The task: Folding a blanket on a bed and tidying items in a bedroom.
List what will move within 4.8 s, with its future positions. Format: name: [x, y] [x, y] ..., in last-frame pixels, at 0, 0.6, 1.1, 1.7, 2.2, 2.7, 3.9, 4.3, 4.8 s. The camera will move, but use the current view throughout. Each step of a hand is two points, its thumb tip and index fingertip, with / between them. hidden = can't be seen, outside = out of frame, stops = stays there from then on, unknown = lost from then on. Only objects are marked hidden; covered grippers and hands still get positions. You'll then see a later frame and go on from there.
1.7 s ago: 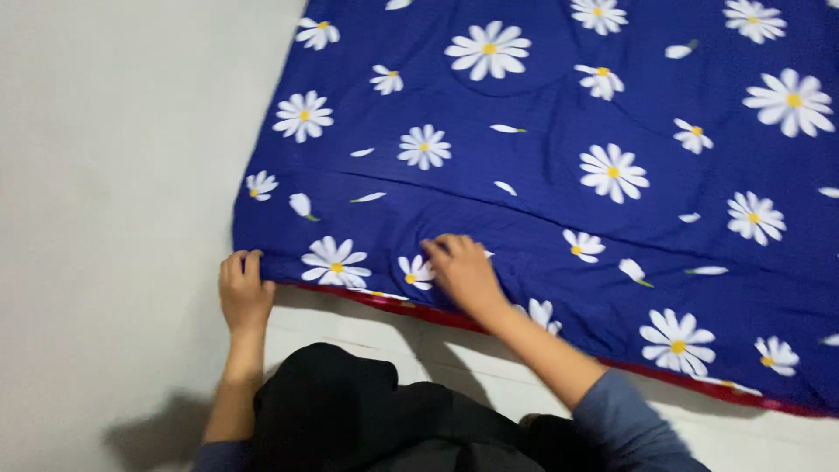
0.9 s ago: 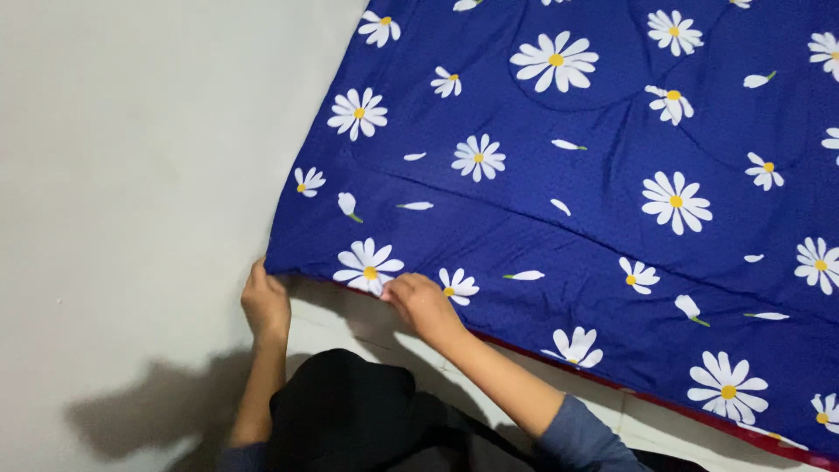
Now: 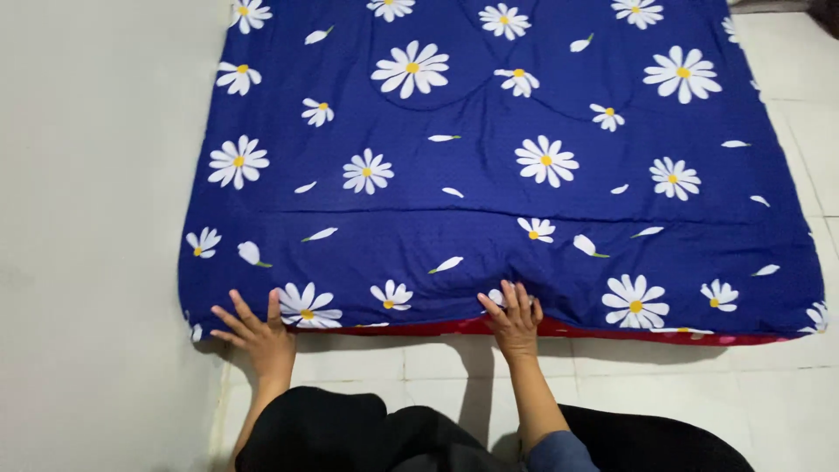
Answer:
blue daisy-print blanket: [485, 138] [491, 119] [484, 92] [492, 88] [485, 83] [496, 88] [483, 93] [476, 92] [487, 80]
left hand: [288, 312]/[272, 290] [300, 318]/[292, 266] [513, 210]/[509, 181] [615, 326]/[638, 277] [608, 336]/[636, 281] [621, 339]/[649, 286] [556, 227]/[556, 195] [553, 225]/[554, 194] [484, 220]/[484, 185]
right hand: [485, 310]/[480, 292] [472, 248]/[487, 253] [623, 253]/[636, 221] [837, 291]/outside [806, 326]/[806, 324] [838, 340]/[832, 336] [646, 221]/[653, 200] [743, 220]/[790, 214] [479, 186]/[483, 159]

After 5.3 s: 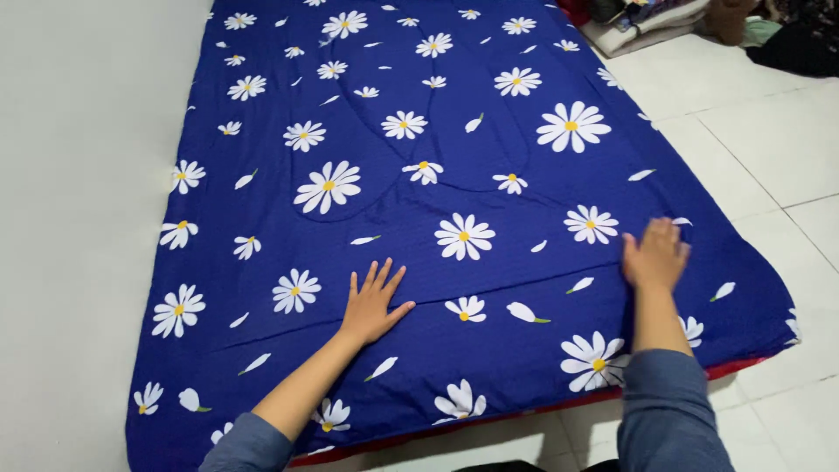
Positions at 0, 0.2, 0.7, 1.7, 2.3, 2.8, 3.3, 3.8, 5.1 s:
blue daisy-print blanket: [413, 164] [412, 169] [419, 169] [391, 154] stops
left hand: [413, 307]/[404, 267] [388, 285]/[374, 254] [297, 291]/[276, 264] [376, 355]/[393, 272] [406, 295]/[397, 245] [494, 151]/[474, 81] outside outside outside
right hand: [619, 234]/[652, 214] [585, 218]/[610, 192] [392, 289]/[393, 254] [483, 304]/[472, 240] [649, 283]/[692, 239] unknown

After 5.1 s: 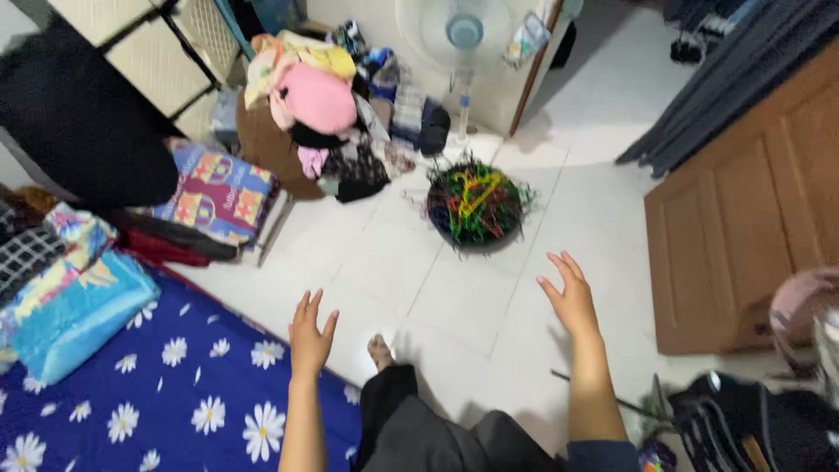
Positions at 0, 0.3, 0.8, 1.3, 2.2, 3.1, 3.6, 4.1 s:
black basin of colorful hangers: [475, 207] [475, 207] [475, 207] [475, 207] [475, 207] [475, 207] [475, 207] [472, 173]
left hand: [337, 313]/[319, 290] [284, 263]/[265, 243] [250, 192]/[237, 177] [269, 105]/[264, 91] [317, 64]/[322, 54] [383, 119]/[388, 113] [405, 139]/[408, 138] [419, 141]/[415, 140]
right hand: [537, 279]/[549, 254] [490, 213]/[499, 192] [447, 149]/[459, 133] [460, 121]/[473, 111] [432, 117]/[448, 111] [445, 143]/[454, 139] [455, 142]/[465, 139] [451, 143]/[462, 139]

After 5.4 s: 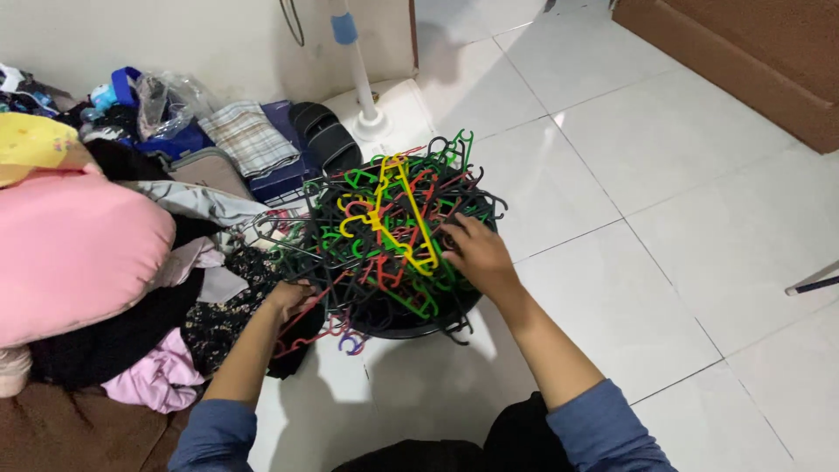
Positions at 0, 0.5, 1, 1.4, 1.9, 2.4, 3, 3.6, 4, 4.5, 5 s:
black basin of colorful hangers: [400, 243] [395, 255] [400, 261] [395, 260] [391, 244] [396, 232] [395, 236] [415, 241] [410, 240] [395, 239] [395, 229]
left hand: [314, 289]/[311, 283] [246, 284]/[257, 285] [295, 307]/[306, 318] [301, 302]/[308, 319] [291, 325]/[296, 330] [286, 305]/[298, 316] [264, 250]/[263, 249] [283, 207]/[293, 197] [285, 208]/[293, 195] [265, 217]/[265, 207] [278, 210]/[261, 197]
right hand: [443, 258]/[446, 226] [514, 211]/[517, 205] [500, 220]/[490, 219] [489, 229]/[495, 221] [390, 271]/[383, 224] [389, 281]/[382, 241] [392, 274]/[389, 236] [516, 202]/[521, 198] [504, 200]/[508, 201] [483, 158]/[486, 156] [460, 169]/[460, 160]

